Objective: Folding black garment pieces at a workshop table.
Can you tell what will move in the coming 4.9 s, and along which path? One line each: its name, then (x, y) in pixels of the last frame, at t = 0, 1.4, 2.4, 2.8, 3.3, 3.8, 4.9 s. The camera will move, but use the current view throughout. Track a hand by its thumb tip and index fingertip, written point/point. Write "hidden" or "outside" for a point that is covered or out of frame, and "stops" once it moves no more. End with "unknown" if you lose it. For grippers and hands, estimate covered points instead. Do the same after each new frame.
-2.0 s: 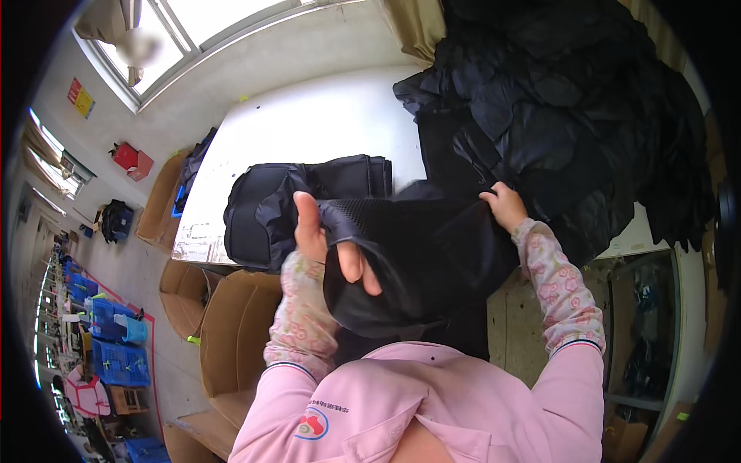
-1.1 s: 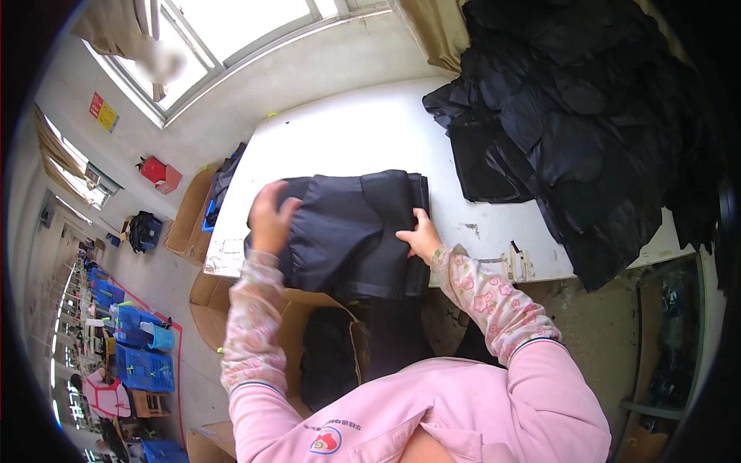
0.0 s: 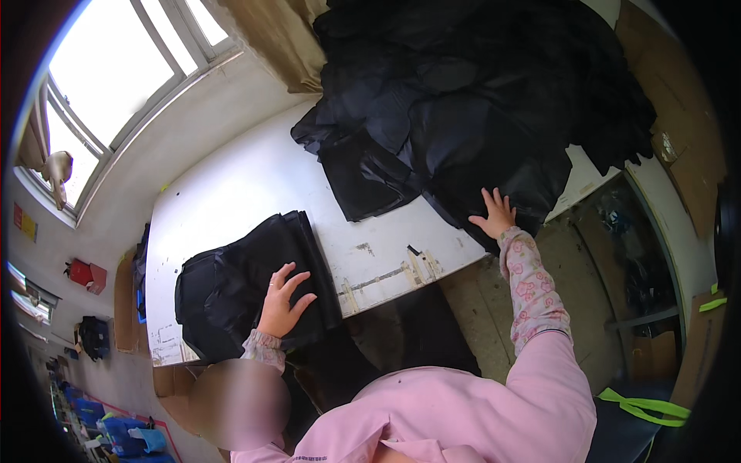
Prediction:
black garment piece: (492, 174) (360, 190) (377, 267) (359, 267) (357, 272) (364, 189) (345, 261)
left hand: (315, 300)/(309, 278) (310, 200)/(318, 176) (336, 321)/(349, 286) (308, 228)/(323, 207) (293, 257)/(293, 222) (348, 334)/(350, 310) (231, 284)/(249, 263)
right hand: (473, 218)/(487, 188) (368, 154)/(374, 111) (362, 174)/(358, 164) (330, 235)/(330, 210) (367, 213)/(369, 199) (381, 44)/(370, 48) (424, 145)/(430, 147)

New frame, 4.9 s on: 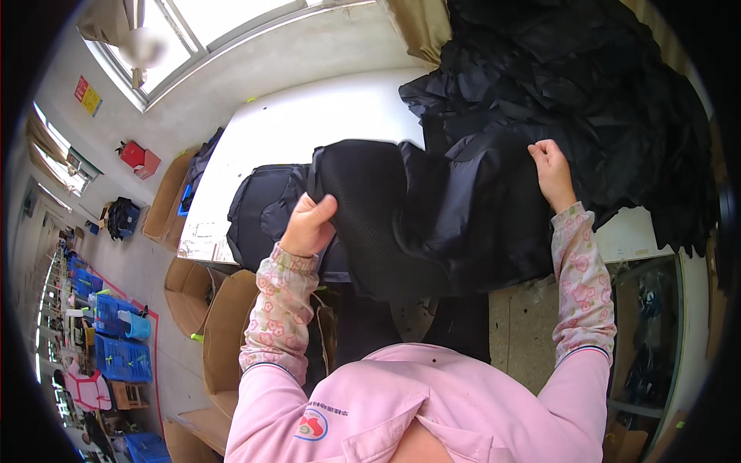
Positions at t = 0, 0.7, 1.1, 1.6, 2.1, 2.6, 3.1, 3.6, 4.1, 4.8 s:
black garment piece: (434, 214) (330, 154) (313, 116) (309, 211) (321, 206) stops
black garment piece: hidden hidden (500, 214) (500, 214) (500, 214) (518, 226) (536, 241) (528, 254) (514, 274) (502, 277)
left hand: (320, 192)/(344, 180) (394, 212)/(404, 223) (284, 191)/(297, 191) (251, 226)/(231, 220) (369, 269)/(363, 231) (402, 266)/(403, 246) (456, 222)/(458, 221) (464, 224)/(445, 237) (446, 248)/(445, 256) (442, 261)/(431, 263)
right hand: (531, 147)/(535, 151) outside outside (380, 223)/(391, 204) (414, 214)/(422, 197) (491, 271)/(489, 245) (426, 282)/(421, 279) (407, 291)/(400, 286) (398, 300)/(395, 297) (414, 313)/(405, 307)

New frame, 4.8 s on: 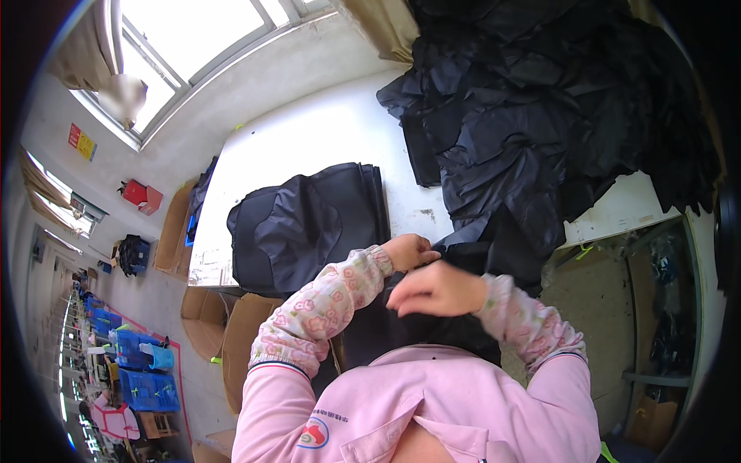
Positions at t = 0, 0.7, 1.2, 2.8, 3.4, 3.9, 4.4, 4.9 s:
black garment piece: (480, 266) (455, 209) (417, 232) (416, 198) (392, 161) (420, 221) (375, 171) (309, 223)
left hand: (438, 258)/(427, 261) (456, 258)/(418, 167) (384, 186)/(408, 175) (391, 251)/(400, 232) (436, 221)/(460, 218) (321, 208)/(336, 202) (335, 197)/(349, 196) (227, 216)/(214, 209)
right hand: (407, 312)/(398, 307) (449, 124)/(454, 130) (502, 239)/(482, 203) (462, 106)/(469, 104) (480, 77)/(472, 83) (523, 165)/(525, 164) (300, 15)/(290, 23) (366, 220)/(377, 202)

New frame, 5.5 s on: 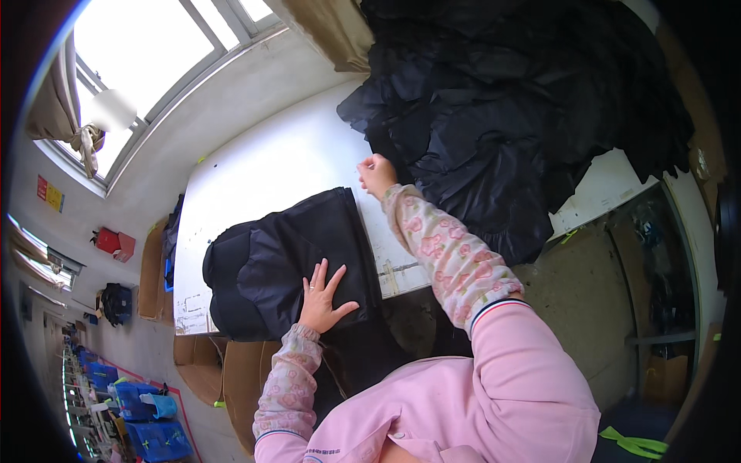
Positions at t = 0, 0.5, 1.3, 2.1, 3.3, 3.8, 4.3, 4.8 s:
black garment piece: (492, 203) (478, 219) (466, 229) (433, 274) (387, 254) (443, 303) (384, 293) (396, 255)
left hand: (359, 307)/(344, 269) (364, 297)/(353, 264) (411, 271)/(422, 245) (377, 239)/(376, 201) (348, 217)/(357, 208) (401, 317)/(425, 273) (351, 207)/(375, 204) (357, 268)/(363, 256)
right hand: (356, 172)/(361, 174) (524, 218)/(533, 207) (462, 163)/(455, 158) (470, 195)/(473, 185) (412, 268)/(404, 250) (464, 230)/(461, 218) (428, 225)/(425, 203) (448, 144)/(441, 140)

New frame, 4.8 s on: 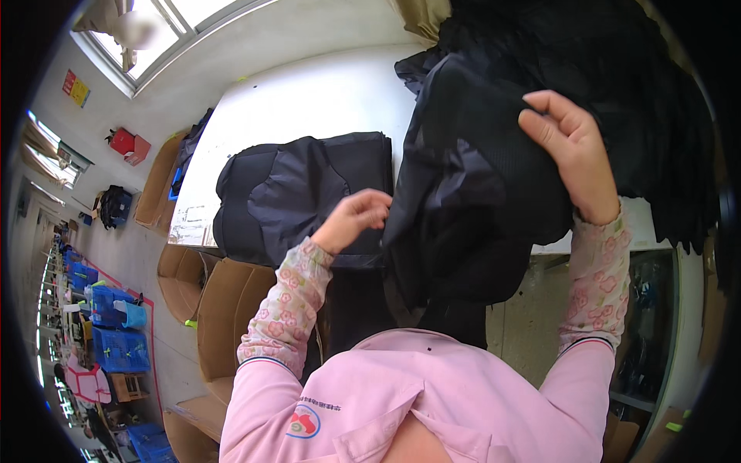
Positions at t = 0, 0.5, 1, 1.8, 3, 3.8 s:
black garment piece: (469, 185) (477, 156) (431, 226) (308, 192) (302, 191) (302, 191)
black garment piece: hidden hidden hidden hidden (510, 195) (491, 182)
left hand: (384, 213)/(393, 204) (444, 217)/(468, 218) (316, 170)/(350, 173) (219, 165)/(204, 154) (411, 251)/(414, 219) (444, 131)/(449, 126)
right hand: (524, 118)/(518, 113) (570, 79)/(545, 68) (534, 183)/(533, 183) (374, 203)/(390, 183) (485, 227)/(488, 215) (493, 249)/(507, 213)

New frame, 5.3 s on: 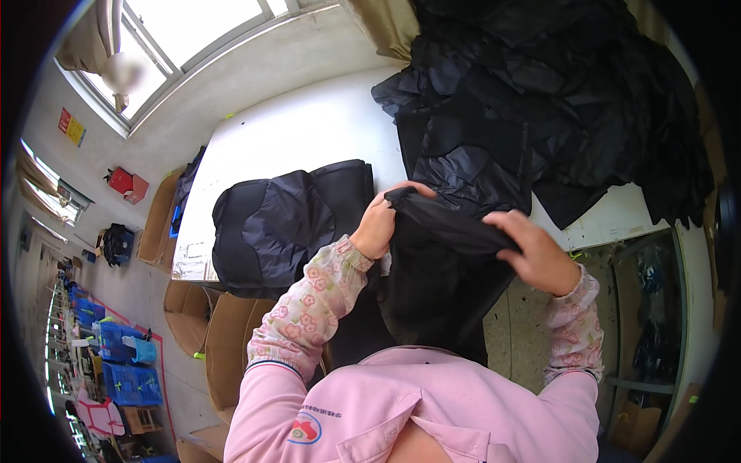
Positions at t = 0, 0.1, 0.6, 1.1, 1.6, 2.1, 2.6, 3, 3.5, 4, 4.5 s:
black garment piece: (440, 260) (458, 267) (443, 265) (429, 260) (454, 271) (486, 203) (490, 147) (498, 158) (428, 223) (389, 190) (305, 227)
left hand: (412, 197)/(432, 197) (430, 225)/(438, 234) (420, 234)/(438, 221) (372, 180)/(386, 184) (378, 200)/(384, 193) (371, 222)/(384, 214) (437, 215)/(454, 208) (479, 228)/(493, 221) (309, 187)/(354, 180) (255, 179)/(263, 173) (282, 219)/(266, 189)
right hand: (507, 251)/(498, 219) (542, 208)/(539, 189) (523, 197)/(534, 160) (487, 229)/(487, 213) (505, 240)/(503, 225) (558, 153)/(557, 142) (581, 88)/(559, 68) (588, 104)/(566, 83) (531, 180)/(531, 179) (522, 148)/(516, 120) (360, 239)/(371, 222)

